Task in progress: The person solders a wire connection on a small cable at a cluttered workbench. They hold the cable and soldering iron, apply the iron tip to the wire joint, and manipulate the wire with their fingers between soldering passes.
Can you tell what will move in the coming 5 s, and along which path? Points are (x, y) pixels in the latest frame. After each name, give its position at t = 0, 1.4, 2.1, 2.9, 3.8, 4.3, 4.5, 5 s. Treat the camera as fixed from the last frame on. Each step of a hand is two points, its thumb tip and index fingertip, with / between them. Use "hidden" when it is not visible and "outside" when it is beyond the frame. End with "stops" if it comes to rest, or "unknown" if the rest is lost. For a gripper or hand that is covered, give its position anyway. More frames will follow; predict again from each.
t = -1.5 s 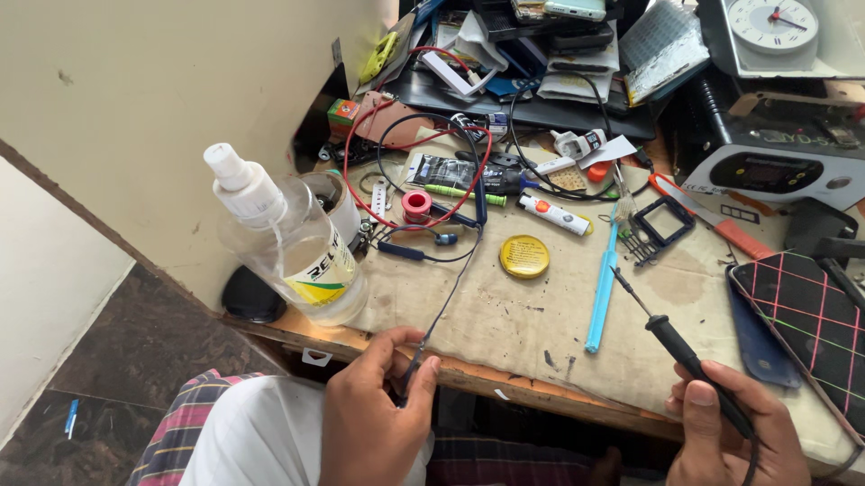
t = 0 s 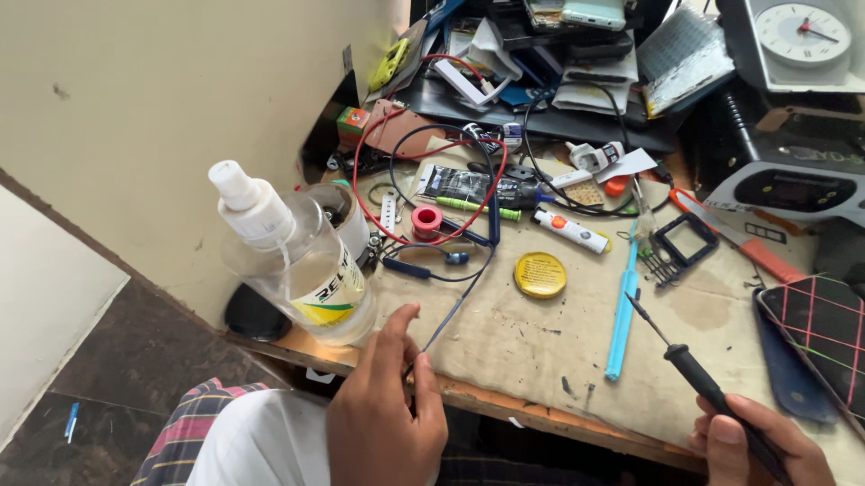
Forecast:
left hand: (422, 365)/(411, 301) (430, 337)/(413, 279) (430, 339)/(403, 274) (440, 350)/(413, 305) (413, 361)/(408, 360) (372, 389)/(384, 406) (377, 387)/(381, 432) (401, 395)/(405, 390)

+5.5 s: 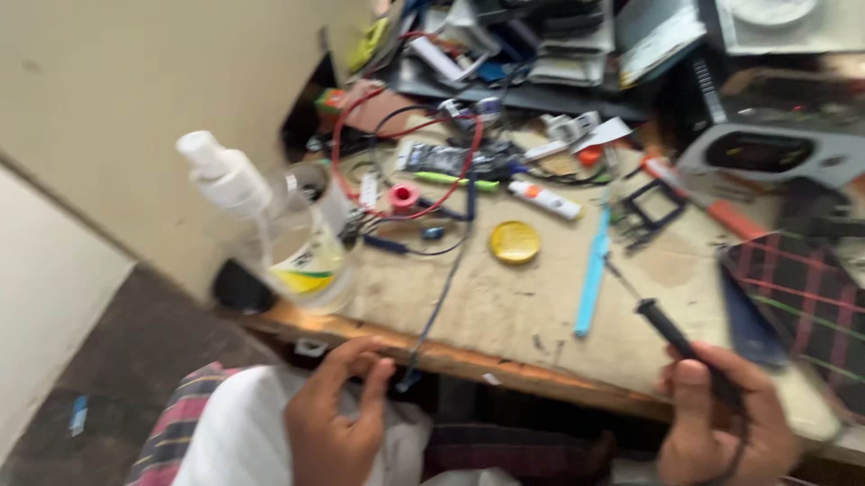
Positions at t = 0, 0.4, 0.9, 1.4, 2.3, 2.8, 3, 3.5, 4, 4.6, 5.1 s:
blue neckband earphones with cable: (469, 227) (469, 227) (469, 227) (469, 227) (468, 227) (466, 229) (468, 227) (496, 196) (500, 199) stops
left hand: (383, 361)/(371, 342) (456, 290)/(461, 262) (477, 343)/(461, 273) (485, 357)/(450, 281) (458, 275)/(432, 275) (449, 271)/(438, 272) (464, 261)/(452, 272) (502, 202)/(487, 203) (491, 334)/(470, 307) (472, 360)/(458, 330) (476, 347)/(463, 329)
right hand: (699, 357)/(707, 357) (696, 354)/(694, 342) (688, 351)/(690, 345) (684, 357)/(690, 344) (683, 355)/(688, 351) (687, 355)/(691, 346) (684, 355)/(689, 348) (679, 364)/(687, 355) (676, 377)/(696, 361) (654, 411)/(668, 349) (649, 377)/(686, 343)

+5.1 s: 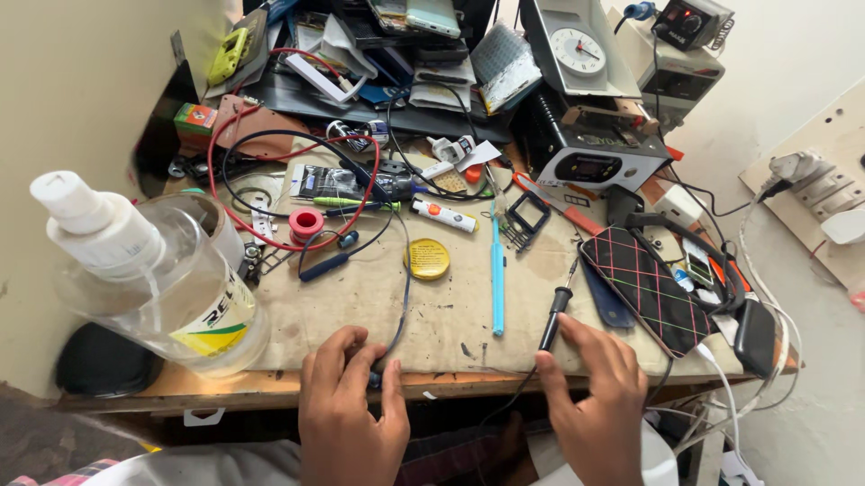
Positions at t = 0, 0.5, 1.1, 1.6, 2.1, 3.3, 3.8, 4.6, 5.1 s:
blue neckband earphones with cable: (403, 223) (402, 222) (387, 223) (391, 233) (389, 238) (390, 246) (389, 247) stops
left hand: (394, 366)/(380, 351) (389, 343)/(381, 339) (368, 361)/(353, 336) (390, 408)/(371, 355) (377, 402)/(365, 356) (373, 386)/(365, 352) (363, 390)/(369, 356) (356, 403)/(346, 347) (354, 402)/(340, 346)
right hand: (540, 357)/(561, 323) (543, 343)/(560, 315) (413, 309)/(383, 308) (421, 330)/(402, 340) (405, 336)/(388, 346) (403, 344)/(380, 345) (413, 342)/(381, 350) (380, 352)/(377, 365) (375, 350)/(369, 365)

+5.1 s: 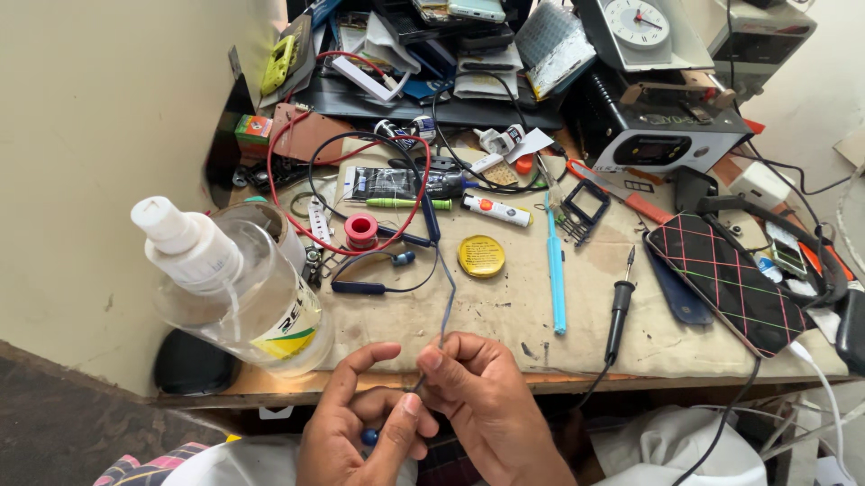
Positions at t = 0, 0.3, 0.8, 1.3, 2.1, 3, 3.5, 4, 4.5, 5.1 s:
left hand: (413, 402)/(396, 344) (417, 391)/(403, 344) (421, 385)/(411, 340) (427, 384)/(420, 344) (411, 387)/(408, 352) (434, 382)/(426, 348) (444, 376)/(450, 359) (449, 379)/(449, 363) (456, 390)/(462, 383) (455, 376)/(463, 380)
right hand: (433, 351)/(427, 366) (431, 346)/(420, 359) (440, 336)/(429, 347) (459, 320)/(430, 338) (451, 362)/(424, 359) (449, 374)/(437, 369) (466, 372)/(457, 374) (463, 381)/(457, 375) (471, 391)/(472, 382) (474, 388)/(479, 385)

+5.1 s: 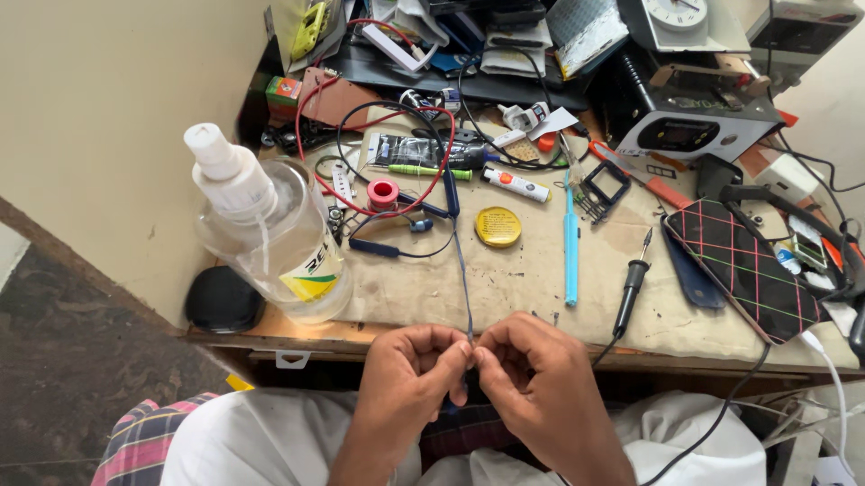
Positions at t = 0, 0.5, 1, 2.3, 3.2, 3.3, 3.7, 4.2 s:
black soldering iron: (630, 292) (630, 292) (630, 292) (632, 274) (550, 319) (531, 322) (502, 316) (498, 311)
blue neckband earphones with cable: (454, 228) (454, 229) (449, 229) (420, 185) (452, 177) (453, 178) stops
left hand: (465, 345)/(472, 351) (457, 343)/(469, 343) (460, 356)/(464, 351) (413, 199)/(413, 205) (440, 220)/(433, 221) (435, 227)/(430, 214) (411, 237)/(406, 202) (409, 244)/(405, 205)
right hand: (483, 357)/(488, 355) (501, 352)/(510, 358) (613, 292)/(655, 281) (625, 299)/(624, 274) (542, 333)/(548, 312) (524, 333)/(532, 314) (494, 330)/(506, 311) (490, 329)/(501, 310)

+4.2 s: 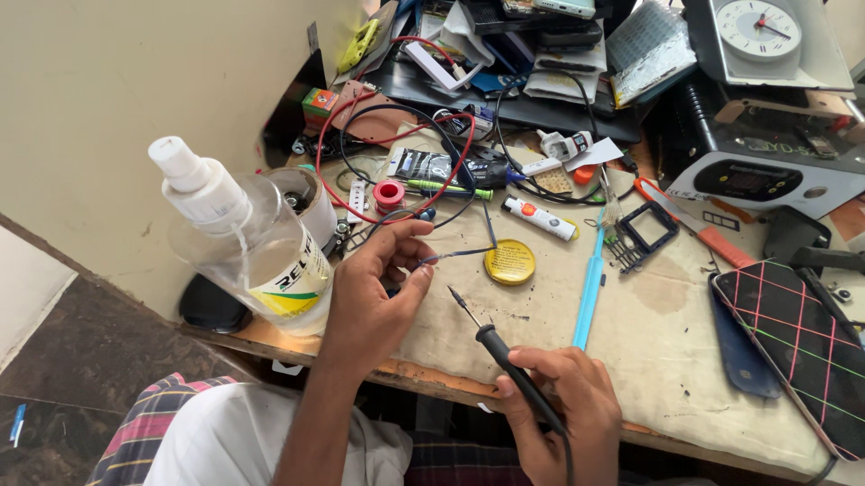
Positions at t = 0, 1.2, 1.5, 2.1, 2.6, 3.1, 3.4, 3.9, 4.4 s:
black soldering iron: (507, 360) (533, 379) (528, 378) (582, 392) (540, 400) (540, 397) (536, 394) (544, 397) (547, 397)
left hand: (427, 270)/(430, 229) (443, 311)/(446, 227) (442, 310)/(443, 231) (450, 339)/(444, 319) (445, 370)/(435, 347) (454, 376)/(445, 354) (455, 378)/(447, 357) (460, 393)/(466, 361) (458, 387)/(461, 365)
right hand: (501, 375)/(516, 356) (533, 394)/(545, 376) (527, 392)/(538, 375) (589, 415)/(606, 396) (557, 424)/(564, 398) (555, 420)/(562, 395) (552, 417)/(559, 392) (564, 418)/(567, 393) (568, 418)/(570, 393)

